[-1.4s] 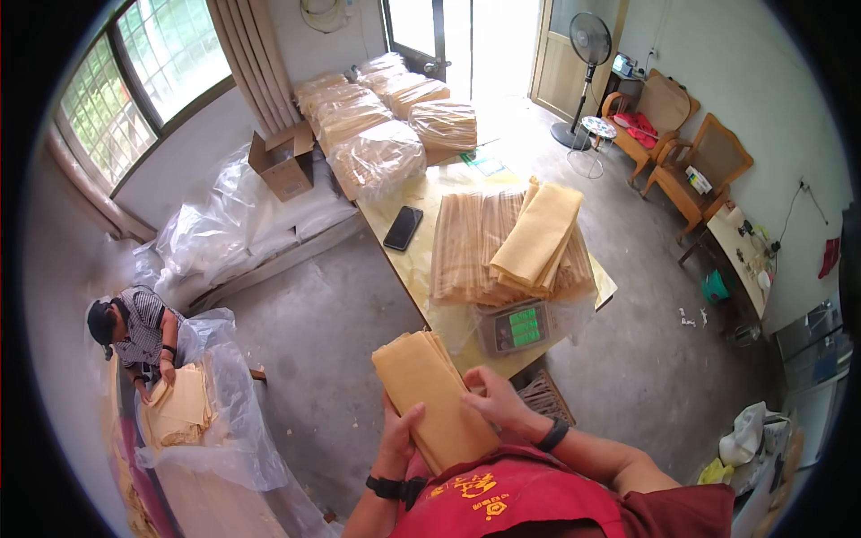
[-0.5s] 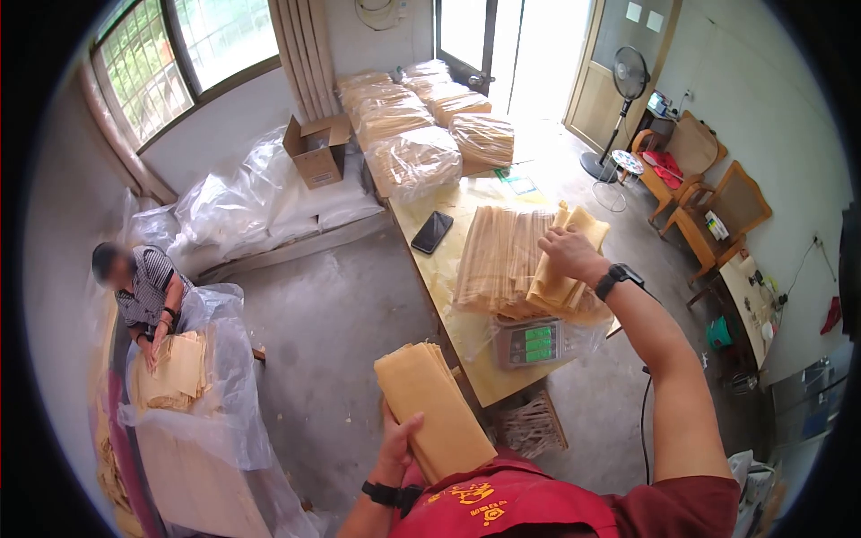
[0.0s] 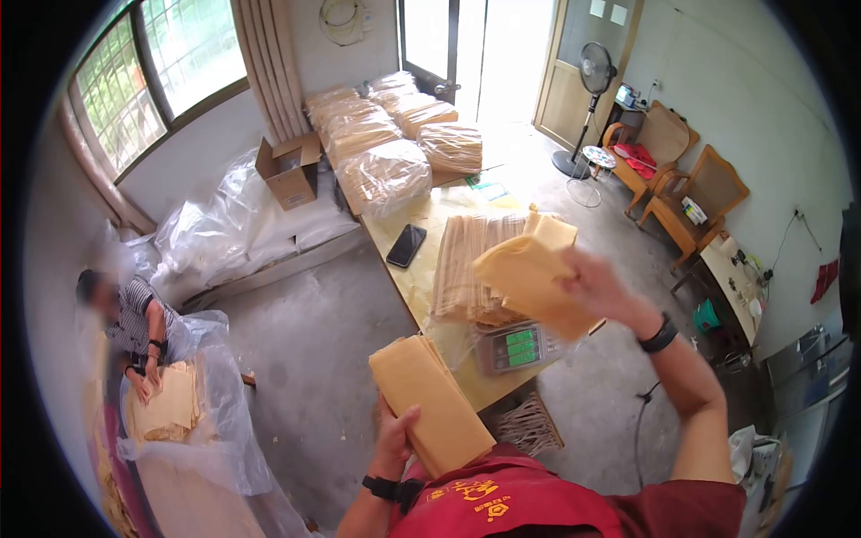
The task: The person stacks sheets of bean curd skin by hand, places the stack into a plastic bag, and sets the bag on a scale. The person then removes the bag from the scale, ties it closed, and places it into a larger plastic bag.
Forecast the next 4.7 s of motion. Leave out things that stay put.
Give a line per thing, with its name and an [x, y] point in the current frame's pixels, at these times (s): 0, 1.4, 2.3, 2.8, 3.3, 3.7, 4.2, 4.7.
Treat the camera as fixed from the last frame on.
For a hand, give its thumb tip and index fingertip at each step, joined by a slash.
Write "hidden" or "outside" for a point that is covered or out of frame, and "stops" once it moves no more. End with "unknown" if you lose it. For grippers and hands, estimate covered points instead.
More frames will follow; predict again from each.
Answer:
thick stack of folded bean curd sheets: [429, 405] [399, 436] [236, 514] [206, 497] [211, 500] hidden hidden hidden
small bundle of folded bean curd sheets: [549, 242] [549, 242] [549, 242] [549, 242] [549, 242] [549, 242] [540, 263] [546, 271]
left hand: [419, 409]/[402, 383] [387, 439]/[375, 418] [239, 523]/[235, 521] [213, 507]/[194, 498] [232, 504]/[225, 500] [245, 474]/[240, 472] [376, 364]/[372, 346] [534, 276]/[517, 249]
right hand: [562, 281]/[558, 262] [412, 433]/[411, 391] [241, 513]/[242, 499] [298, 504]/[306, 499] [302, 504]/[312, 497] [387, 411]/[395, 400] [549, 290]/[570, 275] [555, 294]/[573, 266]

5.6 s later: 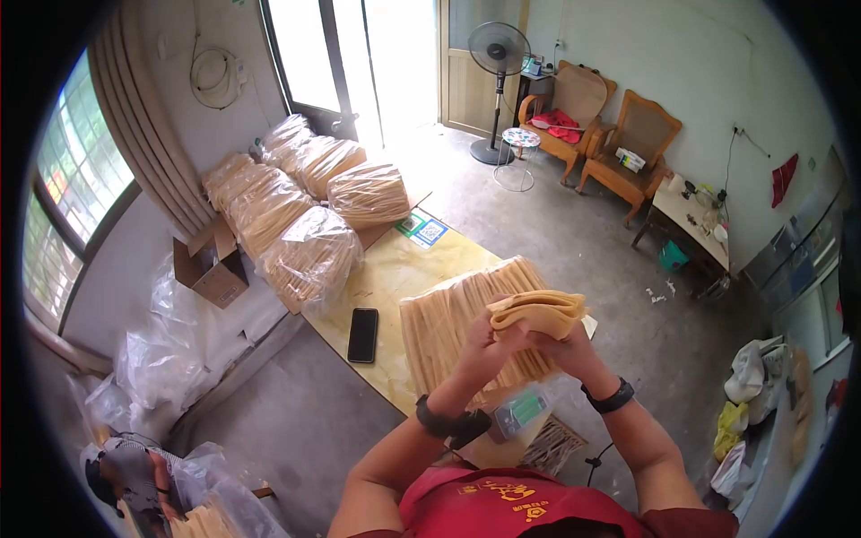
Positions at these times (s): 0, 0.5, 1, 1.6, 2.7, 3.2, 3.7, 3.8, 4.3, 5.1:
small bundle of folded bean curd sheets: [537, 316] [592, 379] [625, 396] [600, 418] [483, 416] [490, 384] [472, 369] [462, 365] hidden hidden
clear plastic bag of bean curd sheets: [471, 330] [482, 334] [481, 335] [477, 333] [511, 317] stops
left hand: [526, 328]/[528, 301] [461, 409]/[437, 396] [417, 414]/[417, 411] [421, 415]/[405, 400] [473, 366]/[477, 372] [455, 385]/[451, 383] [511, 405]/[510, 403] [518, 408]/[516, 407] [504, 419]/[504, 418] [480, 408]/[476, 408]
right hand: [532, 333]/[530, 314] [593, 393]/[588, 383] [625, 411]/[623, 401] [601, 429]/[599, 420] [502, 417]/[488, 411] [520, 393]/[506, 374] [486, 387]/[488, 379] [476, 384]/[477, 376] [444, 368]/[444, 360] [478, 407]/[475, 391]

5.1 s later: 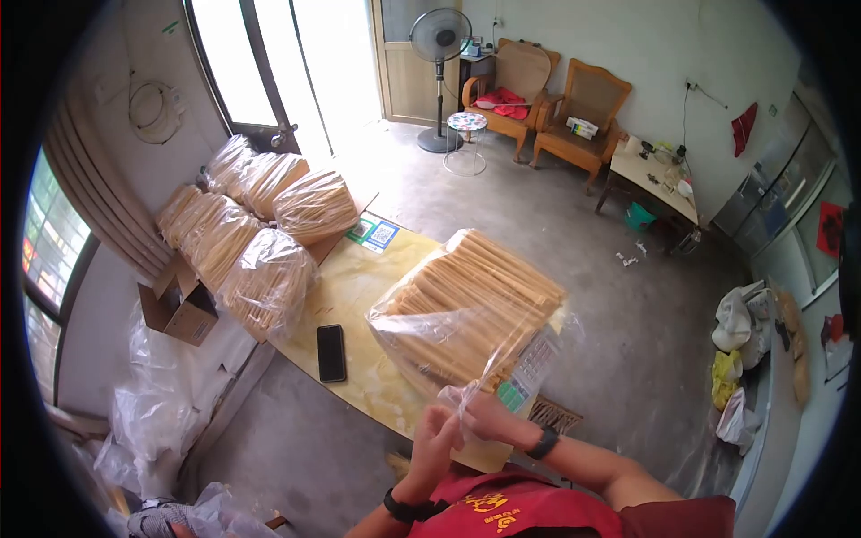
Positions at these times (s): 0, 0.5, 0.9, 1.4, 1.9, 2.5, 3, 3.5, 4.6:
clear plastic bag of bean curd sheets: [468, 312] [464, 321] [474, 322] [546, 391] [527, 404] [516, 413] outside outside hidden
left hand: [454, 417]/[449, 417] [470, 446]/[470, 439] [492, 424]/[502, 423] [392, 400]/[382, 350] [387, 395]/[375, 353] [343, 441]/[348, 411] outside unknown
right hand: [454, 412]/[449, 397] [564, 327]/[573, 316] [567, 328]/[556, 328] [618, 261]/[589, 257] [598, 248]/[566, 241] [602, 308]/[571, 308] outside/[515, 537] outside unknown

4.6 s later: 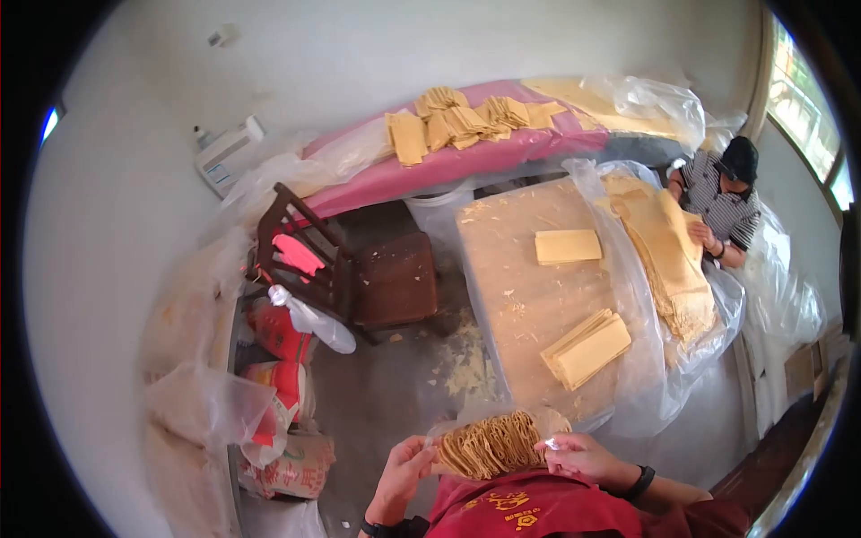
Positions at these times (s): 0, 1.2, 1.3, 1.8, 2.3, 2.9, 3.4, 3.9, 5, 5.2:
clear plastic bag of bean curd sheets: [494, 445] [398, 306] [411, 296] [495, 220] [519, 199] [518, 188] [515, 245] [519, 228] [516, 239] [516, 245]
left hand: [432, 449]/[439, 443] [317, 335]/[322, 338] [330, 329]/[335, 330] [423, 252]/[428, 252] [490, 231]/[494, 233] [490, 213]/[497, 216] [480, 216]/[486, 219] [472, 216]/[478, 219] [478, 198]/[481, 201] [480, 203]/[483, 206]
right hand: [546, 455]/[537, 450] [390, 338]/[394, 344] [409, 326]/[414, 337] [506, 298]/[503, 303] [525, 309]/[515, 306] [543, 261]/[542, 269] [507, 315]/[510, 321] [489, 275]/[486, 278] [521, 310]/[526, 321] [504, 280]/[509, 282]

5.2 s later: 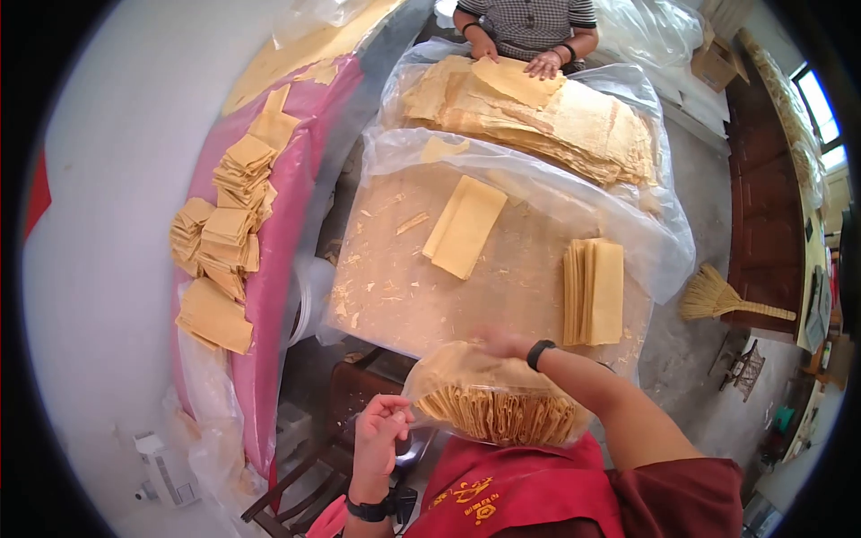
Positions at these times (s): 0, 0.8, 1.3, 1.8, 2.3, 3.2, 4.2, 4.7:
clear plastic bag of bean curd sheets: [495, 399] [505, 401] [506, 408] [505, 416] [503, 405] [495, 394] [493, 399] [494, 407]
left hand: [401, 412]/[404, 402] [414, 419]/[426, 404] [418, 431]/[428, 417] [424, 418]/[431, 406] [505, 426]/[525, 398] [495, 416]/[496, 392] [492, 442]/[499, 432] [509, 433]/[516, 406]
right hand: [469, 350]/[468, 335] [480, 356]/[483, 349] [550, 344]/[550, 337] [569, 402]/[555, 399] [521, 430]/[511, 419] [532, 380]/[538, 373] [518, 425]/[528, 417] [521, 425]/[509, 429]

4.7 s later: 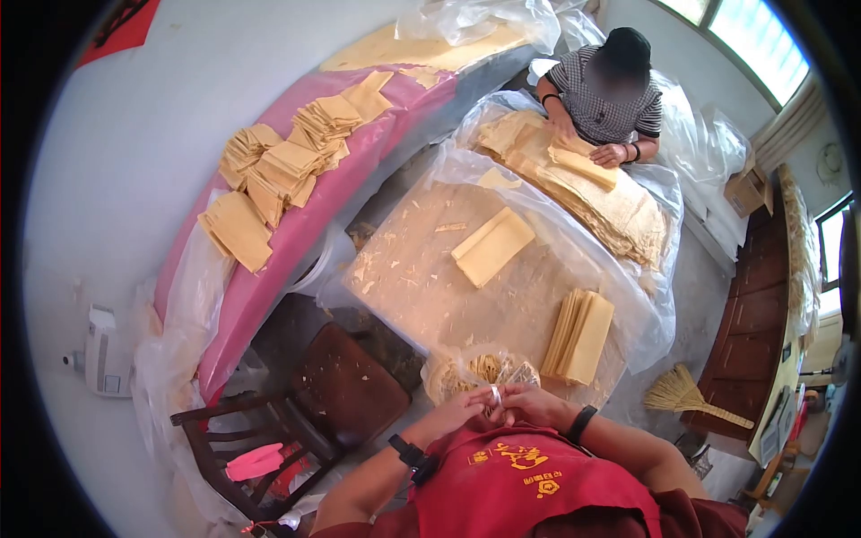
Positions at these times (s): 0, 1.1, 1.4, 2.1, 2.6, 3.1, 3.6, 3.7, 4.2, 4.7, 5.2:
clear plastic bag of bean curd sheets: [480, 381] [483, 388] [488, 383] [472, 362] [482, 360] [494, 366] [504, 364] [504, 370] [501, 367] [490, 355] [503, 346]
left hand: [485, 410]/[498, 389] [417, 407]/[415, 403] [437, 390]/[456, 377] [443, 359]/[442, 351] [456, 362]/[451, 354] [474, 387]/[493, 378] [468, 392]/[486, 382] [478, 400]/[497, 390] [479, 388]/[496, 375] unknown
right hand: [500, 402]/[488, 403] [511, 359]/[506, 353] [480, 351]/[475, 346] [471, 328]/[465, 322] [478, 306]/[476, 310] [499, 328]/[499, 330] [525, 353]/[516, 353] [530, 362]/[521, 358] [534, 350]/[519, 356] [518, 340]/[508, 336] [508, 348]/[496, 335]

